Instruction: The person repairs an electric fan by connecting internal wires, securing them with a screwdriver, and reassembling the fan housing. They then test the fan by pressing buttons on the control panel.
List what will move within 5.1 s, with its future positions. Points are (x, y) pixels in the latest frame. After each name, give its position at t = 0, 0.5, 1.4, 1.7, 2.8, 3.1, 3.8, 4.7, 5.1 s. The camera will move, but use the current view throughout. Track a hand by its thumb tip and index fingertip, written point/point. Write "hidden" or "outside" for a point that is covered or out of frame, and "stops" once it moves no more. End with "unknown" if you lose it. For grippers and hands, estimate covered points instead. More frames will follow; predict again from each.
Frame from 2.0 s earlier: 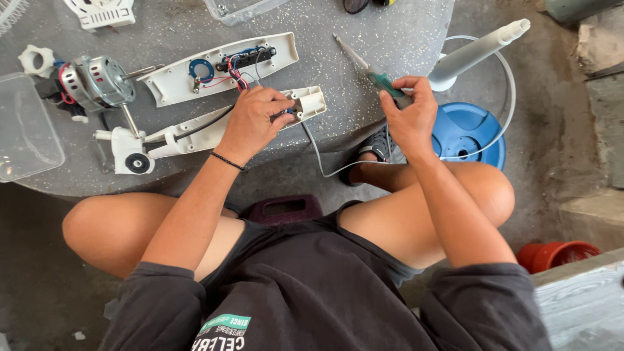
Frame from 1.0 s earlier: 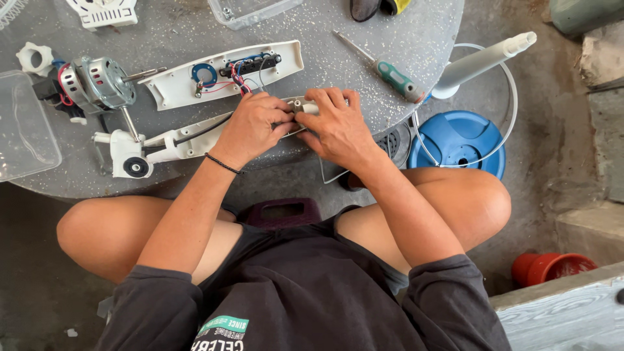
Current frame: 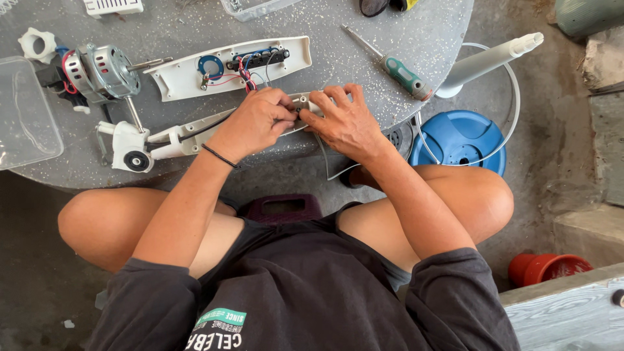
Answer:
green and gray screwdriver: (392, 66) (392, 66) (392, 66) (392, 66) (356, 127) (352, 130) hidden hidden hidden
white fan housing back half: (216, 133) (213, 134) (216, 135) (225, 132) (235, 131) stops
left hand: (291, 126)/(294, 121) (291, 124)/(289, 124) (297, 123)/(294, 117) (299, 122)/(296, 113) (300, 117)/(300, 107) stops
right hand: (311, 128)/(304, 112) (312, 128)/(303, 113) (315, 129)/(303, 112) (396, 89)/(418, 60) (375, 144)/(377, 121) (365, 146)/(368, 124) (321, 140)/(330, 134) (303, 123)/(300, 107) (305, 111)/(304, 98)

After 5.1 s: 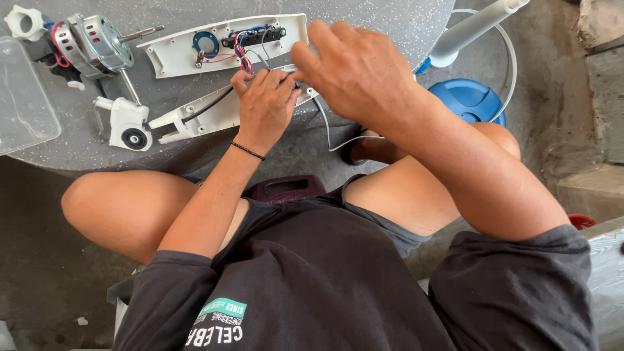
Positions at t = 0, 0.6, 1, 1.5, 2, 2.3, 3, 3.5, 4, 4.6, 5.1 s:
right hand: (305, 73)/(304, 56) (307, 86)/(302, 71) (309, 85)/(315, 62) (310, 95)/(349, 72) (312, 97)/(348, 72) (333, 87)/(323, 61) (309, 101)/(327, 74) (334, 91)/(334, 73) (315, 103)/(343, 77) (338, 137)/(310, 91) (315, 98)/(318, 78)

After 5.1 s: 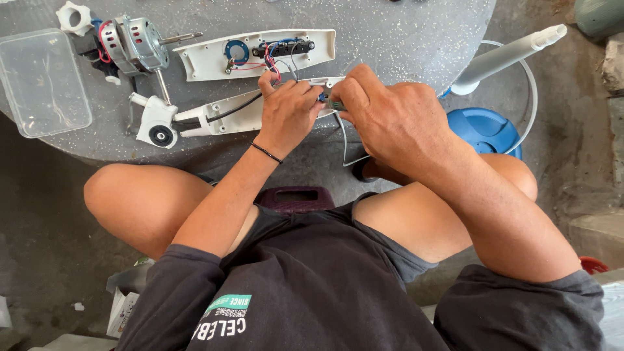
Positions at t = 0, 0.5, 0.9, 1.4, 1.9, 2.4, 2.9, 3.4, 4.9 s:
green and gray screwdriver: (334, 103) (336, 109) (337, 107) (368, 71) (478, 10) outside (466, 5) (457, 13) (350, 55)
white fan housing back half: (250, 112) (251, 113) (250, 109) (246, 111) (272, 84) stops
left hand: (321, 105)/(319, 96) (322, 105)/(320, 96) (323, 103)/(324, 93) (323, 101)/(320, 89) outside outside outside outside (248, 52)/(256, 45)
right hand: (342, 115)/(348, 96) (354, 119)/(344, 104) (351, 116)/(348, 100) (374, 80)/(395, 46) outside outside/(546, 12) (516, 12)/(524, 21) (510, 12)/(517, 22) (396, 59)/(402, 49)

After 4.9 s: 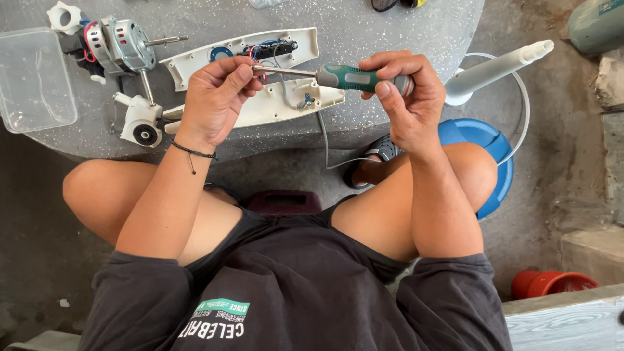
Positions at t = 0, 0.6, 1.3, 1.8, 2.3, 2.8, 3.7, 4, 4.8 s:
green and gray screwdriver: (337, 77) (326, 84) (324, 80) (325, 84) (352, 73) (407, 60) (365, 79) (355, 75) (311, 51)
white fan housing back half: (268, 105) (268, 105) (268, 105) (268, 105) (268, 105) (268, 105) (246, 111) stops
small metal screw: (255, 67) (250, 67) (248, 71) (247, 75) (263, 77) (318, 73) (312, 102) (308, 99) hidden
left hand: (243, 71)/(251, 64) (233, 65)/(244, 65) (228, 64)/(237, 64) (238, 74)/(243, 71) (251, 82)/(254, 68) (293, 116)/(282, 95) (302, 126)/(302, 106) (302, 123)/(301, 104) (299, 120)/(300, 103)
right hand: (380, 82)/(385, 73) (366, 100)/(372, 94) (360, 102)/(364, 71) (362, 99)/(369, 76) (404, 68)/(402, 56) (469, 48)/(455, 45) (375, 67)/(390, 56) (360, 66)/(381, 50) (294, 61)/(309, 27)

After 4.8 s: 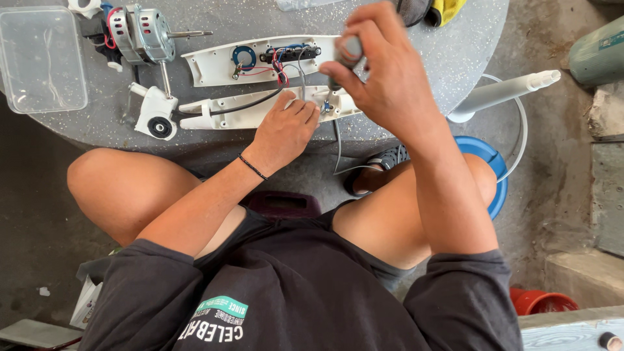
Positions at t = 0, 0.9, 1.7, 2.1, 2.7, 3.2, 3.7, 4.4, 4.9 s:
green and gray screwdriver: (344, 59) (335, 80) (334, 82) (340, 74) (339, 74) (341, 75) (342, 72) stops
right hand: (325, 67)/(346, 35) (328, 54)/(332, 41) (323, 59)/(333, 43) (363, 66)/(337, 53) (344, 62)/(347, 41) (342, 58)/(360, 31) (348, 70)/(344, 52) (345, 74)/(342, 51) (339, 59)/(343, 33)

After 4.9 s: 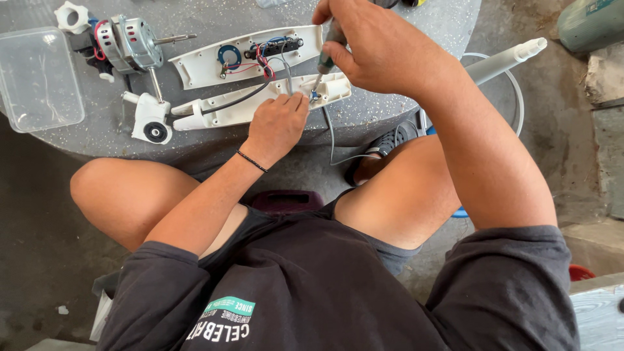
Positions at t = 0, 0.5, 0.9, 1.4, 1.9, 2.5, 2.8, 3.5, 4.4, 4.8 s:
green and gray screwdriver: (329, 54) (394, 28) (382, 44) (386, 29) stops
white fan housing back half: (253, 104) (292, 99) (292, 99) (267, 74) (271, 85) (285, 86) (283, 88) (281, 90) (277, 105) (277, 105)
white fan housing half with control panel: (250, 56) (250, 56) (250, 56) (250, 56) (250, 56) (250, 56) (266, 34) (270, 27) (281, 58) (270, 51)
fan motor with white neck joint: (127, 46) (127, 46) (127, 46) (127, 46) (136, 28) stops
left hand: (301, 115)/(304, 100) (305, 106)/(296, 84) (184, 65)/(176, 44) (190, 129)/(180, 90) (189, 126)/(174, 86) (181, 107)/(172, 65) (223, 67)/(216, 37) (218, 68)/(216, 47) (218, 64)/(223, 48) (200, 92)/(182, 33)
right hand: (324, 46)/(326, 20) (406, 26)/(428, 22) (392, 64)/(394, 52) (350, 94)/(352, 50) (339, 100)/(336, 58) (346, 95)/(341, 59) (341, 89)/(337, 54) (334, 88)/(340, 40) (329, 57)/(334, 45) (324, 64)/(320, 44)

